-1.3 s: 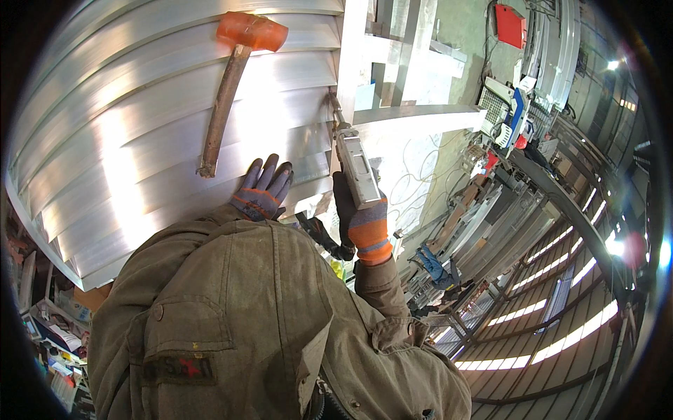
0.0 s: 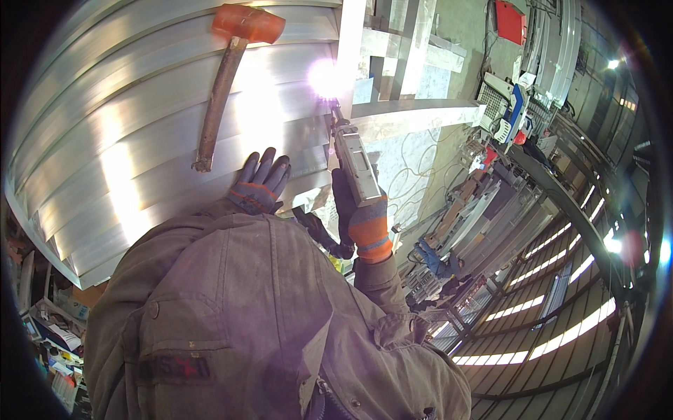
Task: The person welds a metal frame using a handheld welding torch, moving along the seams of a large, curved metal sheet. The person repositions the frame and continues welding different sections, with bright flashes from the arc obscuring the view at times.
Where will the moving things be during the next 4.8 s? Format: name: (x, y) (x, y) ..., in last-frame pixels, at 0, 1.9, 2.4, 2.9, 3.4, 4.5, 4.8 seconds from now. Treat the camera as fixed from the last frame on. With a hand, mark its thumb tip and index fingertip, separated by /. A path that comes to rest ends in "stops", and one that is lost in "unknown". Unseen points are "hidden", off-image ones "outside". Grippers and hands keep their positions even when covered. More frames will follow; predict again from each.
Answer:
silver handheld welding torch: (354, 162) (367, 191) (357, 210) (354, 207) (331, 188) (331, 177) (330, 177)
left hand: (279, 203)/(285, 167) (275, 190)/(283, 162) (281, 193)/(278, 154) (313, 192)/(311, 175) (309, 189)/(317, 181) (311, 184)/(323, 181) (312, 172)/(327, 176)
right hand: (336, 179)/(342, 176) (347, 205)/(354, 197) (340, 224)/(351, 214) (343, 222)/(354, 210) (318, 207)/(330, 191) (311, 203)/(324, 186) (312, 203)/(326, 186)

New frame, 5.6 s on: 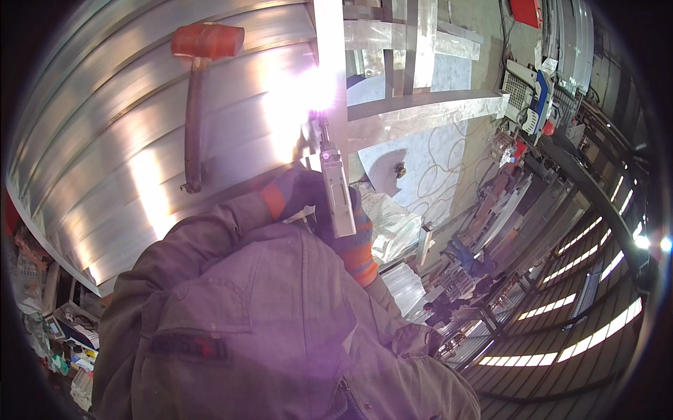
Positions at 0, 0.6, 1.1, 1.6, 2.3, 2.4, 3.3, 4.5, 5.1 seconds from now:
left hand: (311, 176)/(327, 180) (328, 204)/(338, 194) (322, 203)/(328, 191) (329, 201)/(336, 192) (324, 197)/(329, 195) (325, 197)/(329, 195) (326, 201)/(332, 191) stops

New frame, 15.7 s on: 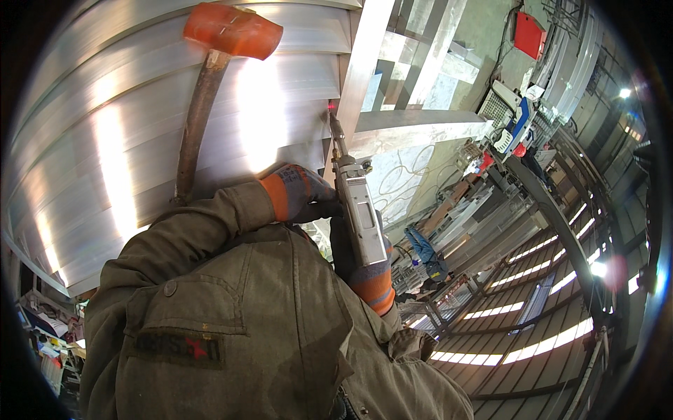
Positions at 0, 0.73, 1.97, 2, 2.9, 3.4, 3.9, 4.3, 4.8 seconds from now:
silver handheld welding torch: (359, 207) (357, 206) (371, 224) (375, 225) (436, 234) (414, 232) (391, 193) (386, 190) (382, 189)
left hand: (337, 210)/(329, 205) (324, 210)/(332, 209) (337, 226)/(344, 215) (341, 231)/(349, 217) (372, 295)/(368, 278) (379, 324)/(365, 321) (372, 303)/(353, 310) (370, 296)/(359, 300) (367, 296)/(359, 295)
right hand: (337, 228)/(338, 215) (330, 235)/(336, 220) (338, 252)/(343, 237) (341, 256)/(345, 240) (396, 267)/(396, 259) (394, 265)/(395, 244) (367, 216)/(365, 214) (360, 208)/(359, 207) (356, 213)/(358, 209)

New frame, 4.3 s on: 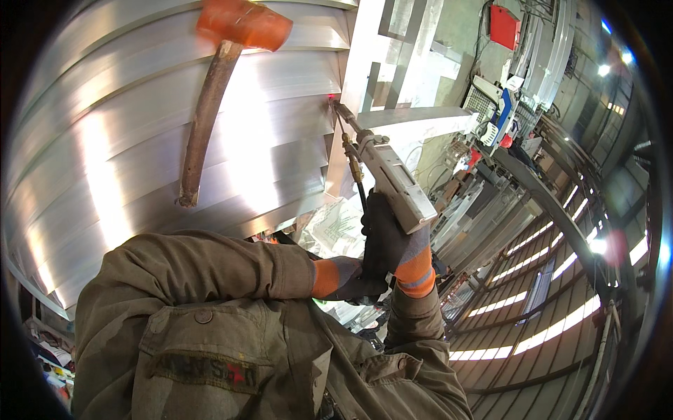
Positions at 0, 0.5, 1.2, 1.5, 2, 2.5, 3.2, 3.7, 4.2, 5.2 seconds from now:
left hand: (386, 290)/(374, 296) (383, 289)/(373, 291) (377, 286)/(363, 294) (378, 289)/(365, 295) (373, 288)/(364, 293) (376, 289)/(378, 289) (375, 287)/(367, 293) (362, 287)/(367, 287) (368, 290)/(364, 291) (372, 284)/(375, 288)
right hand: (370, 197)/(367, 198) (365, 204)/(366, 201) (361, 209)/(363, 199) (361, 211)/(363, 199) (358, 212)/(361, 199) (367, 215)/(370, 205) (359, 213)/(361, 203) (357, 217)/(360, 201) (360, 221)/(362, 203) (361, 221)/(360, 210)

